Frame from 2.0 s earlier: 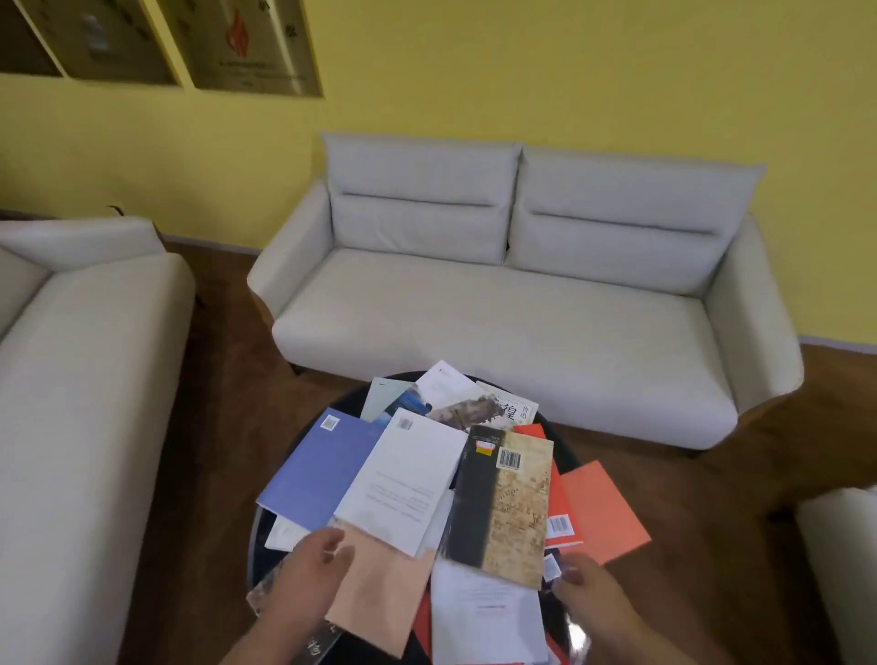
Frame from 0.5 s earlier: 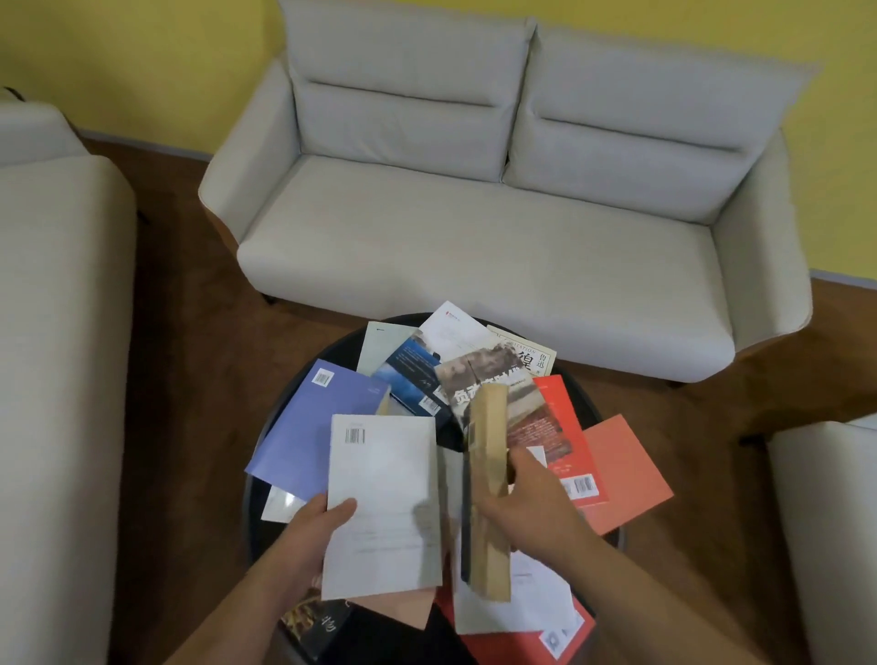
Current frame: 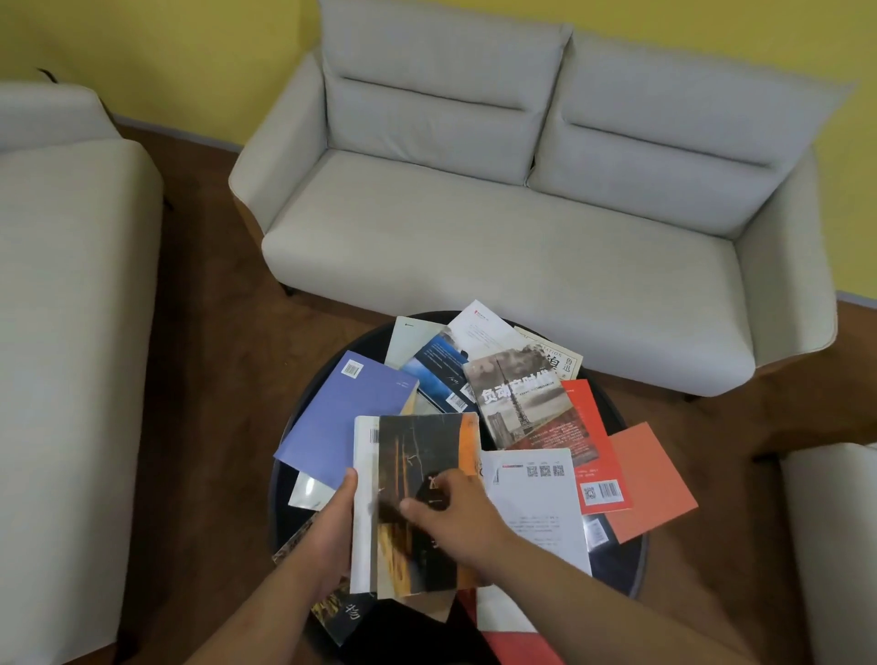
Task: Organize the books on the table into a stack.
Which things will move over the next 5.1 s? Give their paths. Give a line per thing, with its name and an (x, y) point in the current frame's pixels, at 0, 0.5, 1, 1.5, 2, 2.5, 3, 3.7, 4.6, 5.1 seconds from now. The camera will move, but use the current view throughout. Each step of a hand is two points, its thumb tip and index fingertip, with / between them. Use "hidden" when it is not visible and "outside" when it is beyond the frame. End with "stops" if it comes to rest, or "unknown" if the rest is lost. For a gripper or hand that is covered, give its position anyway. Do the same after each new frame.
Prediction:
white paperback with barcode: (366, 507) (367, 461) hidden hidden hidden hidden hidden hidden hidden hidden
black, orange and tan book: (426, 505) (428, 507) (517, 549) (543, 553) (535, 552) (588, 584) hidden hidden hidden hidden
peach book with white band: (432, 605) (432, 605) (432, 605) (424, 517) (400, 513) (518, 559) (549, 565) (544, 551) (489, 516) (491, 518)
violet-blue book: (341, 418) (341, 418) (341, 418) (341, 418) (341, 418) (341, 418) (341, 418) (341, 418) (348, 420) (403, 420)
left hand: (359, 459)/(385, 483) (414, 519)/(403, 493) (481, 535)/(475, 542) (401, 536)/(363, 506) (370, 529)/(368, 515) (473, 544)/(479, 546) (503, 561)/(504, 522) (489, 522)/(483, 518) (321, 454)/(288, 444) (387, 465)/(376, 465)
right hand: (400, 500)/(424, 486) (439, 506)/(454, 482) (527, 546)/(526, 525) (563, 549)/(557, 543) (553, 541)/(574, 553) (599, 509)/(578, 518) (598, 546)/(594, 526) (568, 531)/(580, 517) (512, 489)/(525, 479) (465, 461)/(465, 448)

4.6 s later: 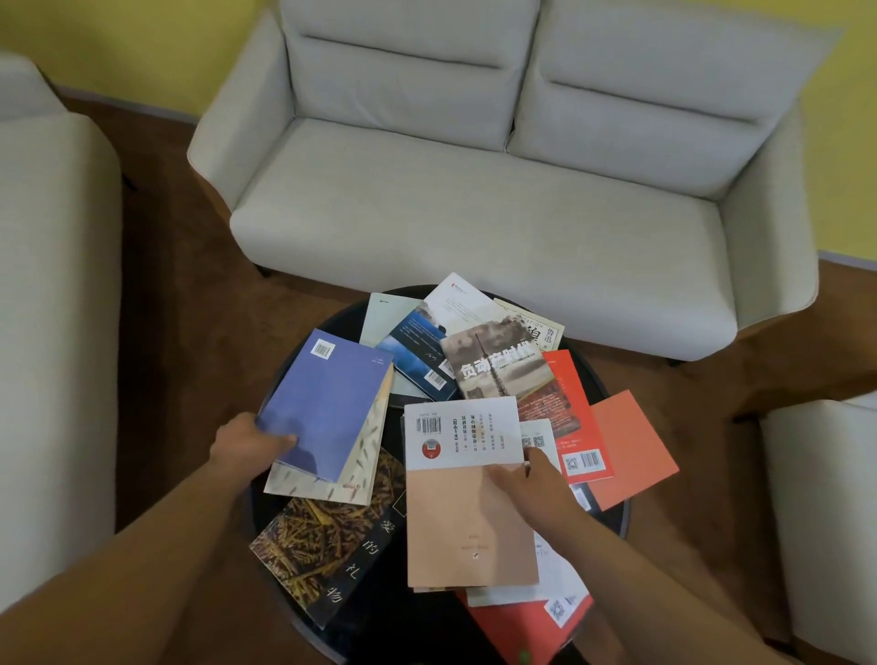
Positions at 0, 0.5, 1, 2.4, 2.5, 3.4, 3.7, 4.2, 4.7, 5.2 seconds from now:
peach book with white band: (469, 494) (468, 497) (436, 499) hidden hidden hidden hidden hidden hidden hidden
violet-blue book: (323, 403) (373, 402) (523, 484) (470, 492) (471, 493) (508, 536) hidden hidden hidden hidden
cream book with fish pattern and orange band: (343, 463) (343, 463) (343, 463) (343, 463) (336, 427) (426, 467) (470, 491) (463, 491) (452, 494) (460, 497)
left hand: (296, 439)/(261, 431) (355, 450)/(343, 451) (414, 501)/(428, 486) (346, 444)/(334, 428) (308, 449)/(278, 439) (385, 504)/(386, 480) (440, 523)/(420, 512) (422, 481)/(440, 478) (411, 484)/(430, 482) (320, 505)/(290, 506)
right hand: (492, 465)/(505, 454) (438, 441)/(439, 427) (547, 469)/(541, 445) (483, 459)/(517, 426) (482, 457)/(512, 427) (484, 439)/(490, 442) (499, 477)/(508, 429) (482, 471)/(487, 457) (475, 459)/(479, 458) (477, 481)/(483, 462)

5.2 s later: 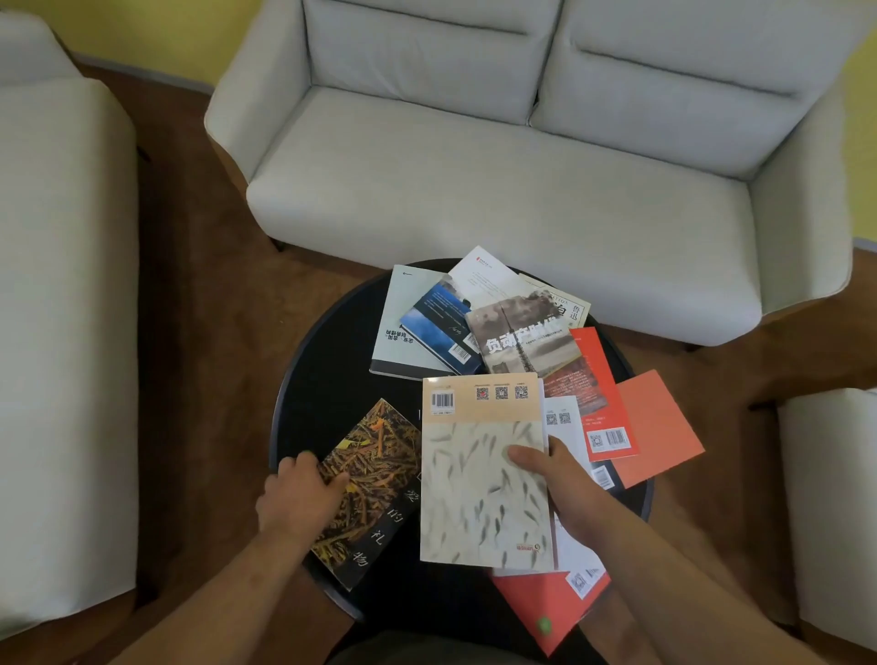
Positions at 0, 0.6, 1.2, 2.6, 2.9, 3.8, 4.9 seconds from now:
cream book with fish pattern and orange band: (485, 469) (420, 465) (365, 482) (299, 433) (299, 433) hidden hidden
brown straw-patterned book: (367, 491) (222, 497) (130, 507) (324, 495) (337, 498) (365, 511) (365, 511)
white book with sketched face and QR codes: (566, 480) (566, 480) (566, 480) (566, 480) (566, 480) (532, 473) (472, 522)
left hand: (346, 472)/(316, 473) (234, 486)/(233, 480) (161, 507)/(170, 500) (332, 469)/(329, 465) (321, 466)/(319, 439) (400, 522)/(366, 475) (443, 594)/(417, 508)
right hand: (505, 453)/(508, 436) (437, 442)/(434, 446) (383, 458)/(395, 445) (401, 465)/(402, 437) (401, 472)/(399, 435) (572, 488)/(577, 482) (556, 520)/(532, 502)

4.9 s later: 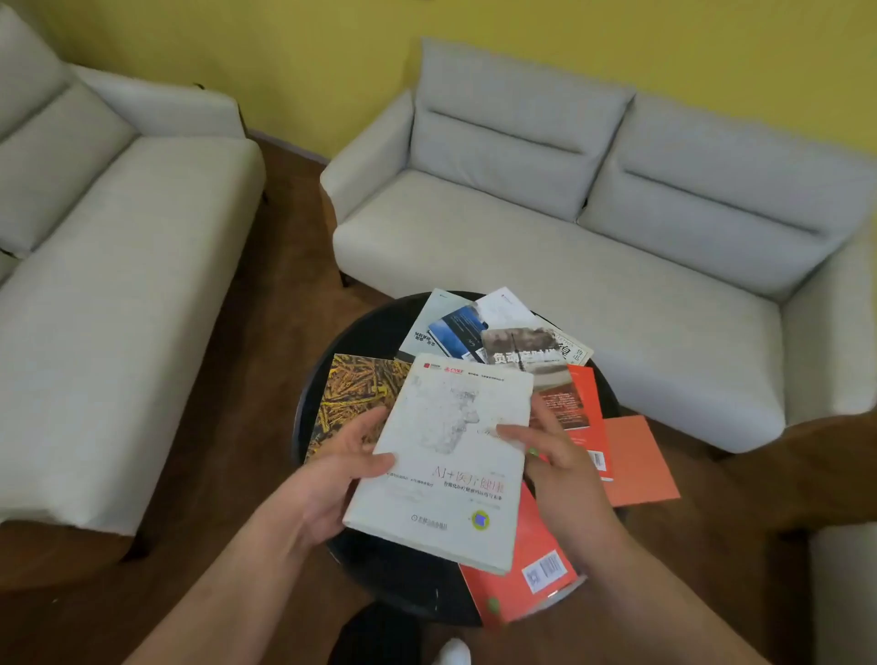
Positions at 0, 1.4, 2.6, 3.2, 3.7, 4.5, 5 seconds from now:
white book with sketched face and QR codes: (445, 459) (369, 429) (337, 428) (337, 428) (323, 417) (418, 433) hidden
red book with text on the back: (521, 559) (497, 529) (440, 416) (373, 421) (362, 422) (466, 469) (469, 469)
left hand: (407, 470)/(404, 425) (381, 459)/(346, 403) (361, 448)/(337, 405) (332, 408)/(325, 400) (333, 406)/(347, 422) (442, 465)/(438, 453) (446, 417)/(447, 391)
right hand: (509, 449)/(490, 419) (513, 502)/(523, 511) (467, 428)/(463, 408) (401, 430)/(415, 408) (402, 403)/(402, 413) (499, 469)/(486, 476) (505, 409)/(514, 395)

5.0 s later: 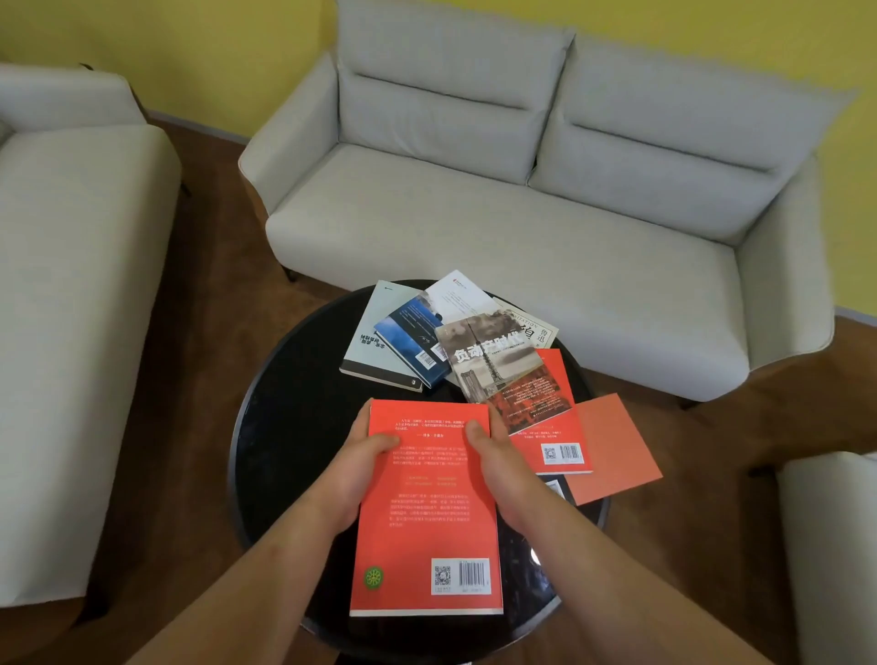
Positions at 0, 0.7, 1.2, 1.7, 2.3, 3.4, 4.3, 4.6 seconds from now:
red book with text on the back: (428, 506) (435, 512) (426, 462) stops
blue and white book: (433, 325) (433, 325) (437, 319) (433, 326) (399, 266) (443, 519) (367, 539) hidden
grey and red book with tower photo: (503, 372) (503, 372) (497, 374) (495, 379) (548, 361) (630, 497) (447, 511) (438, 497)
left hand: (399, 439)/(398, 407) (405, 467)/(402, 453) (412, 319)/(386, 302) (429, 329)/(405, 319) (377, 281)/(371, 276) (459, 522)/(421, 481) (387, 499)/(376, 464) (391, 503)/(386, 473)
right hand: (466, 418)/(476, 397) (468, 458)/(464, 443) (523, 382)/(529, 382) (512, 382)/(535, 391) (565, 380)/(571, 370) (672, 529)/(663, 496) (486, 506)/(479, 492) (481, 498)/(470, 478)

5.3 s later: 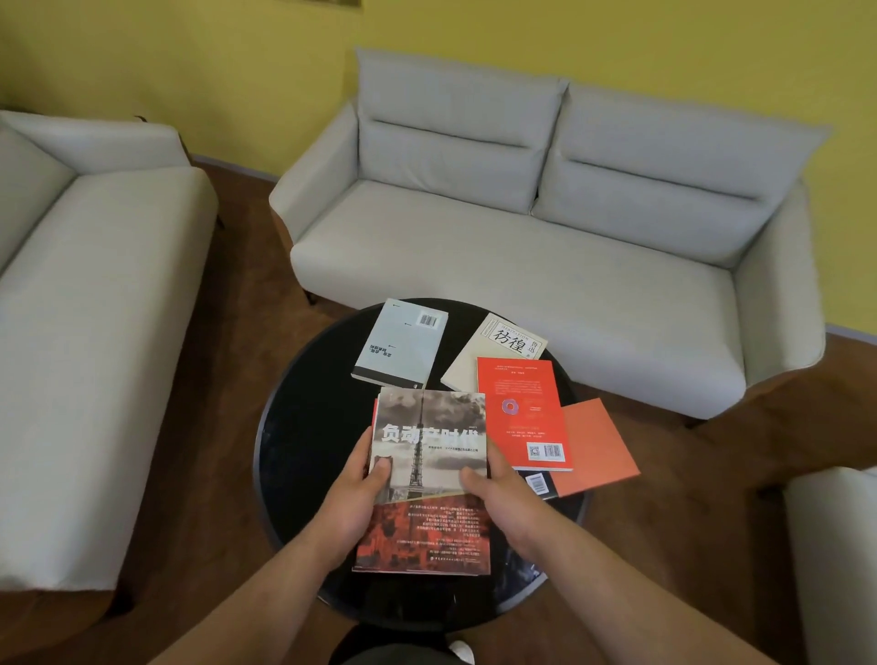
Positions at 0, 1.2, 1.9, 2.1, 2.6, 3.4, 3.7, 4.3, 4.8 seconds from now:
pale blue book with black strip: (400, 344) (402, 341) (370, 302) (349, 306) (428, 441) (434, 486) (402, 489) (381, 448) hidden
red book with cartoon girl: (523, 413) (521, 413) (554, 410) (572, 424) (585, 453) (504, 468) (497, 478) (448, 482) (424, 482)
left hand: (389, 455)/(386, 421) (393, 372)/(367, 361) (349, 338)/(349, 309) (335, 358)/(330, 318) (414, 517)/(427, 473) (416, 503)/(399, 458) (384, 466)/(402, 469) (412, 461)/(399, 434) (402, 466)/(389, 444)
right hand: (460, 471)/(460, 434) (524, 432)/(557, 428) (566, 416)/(576, 404) (589, 432)/(600, 422) (605, 463)/(613, 451) (499, 475)/(504, 465) (430, 500)/(450, 469) (473, 463)/(472, 448) (452, 466)/(458, 438)

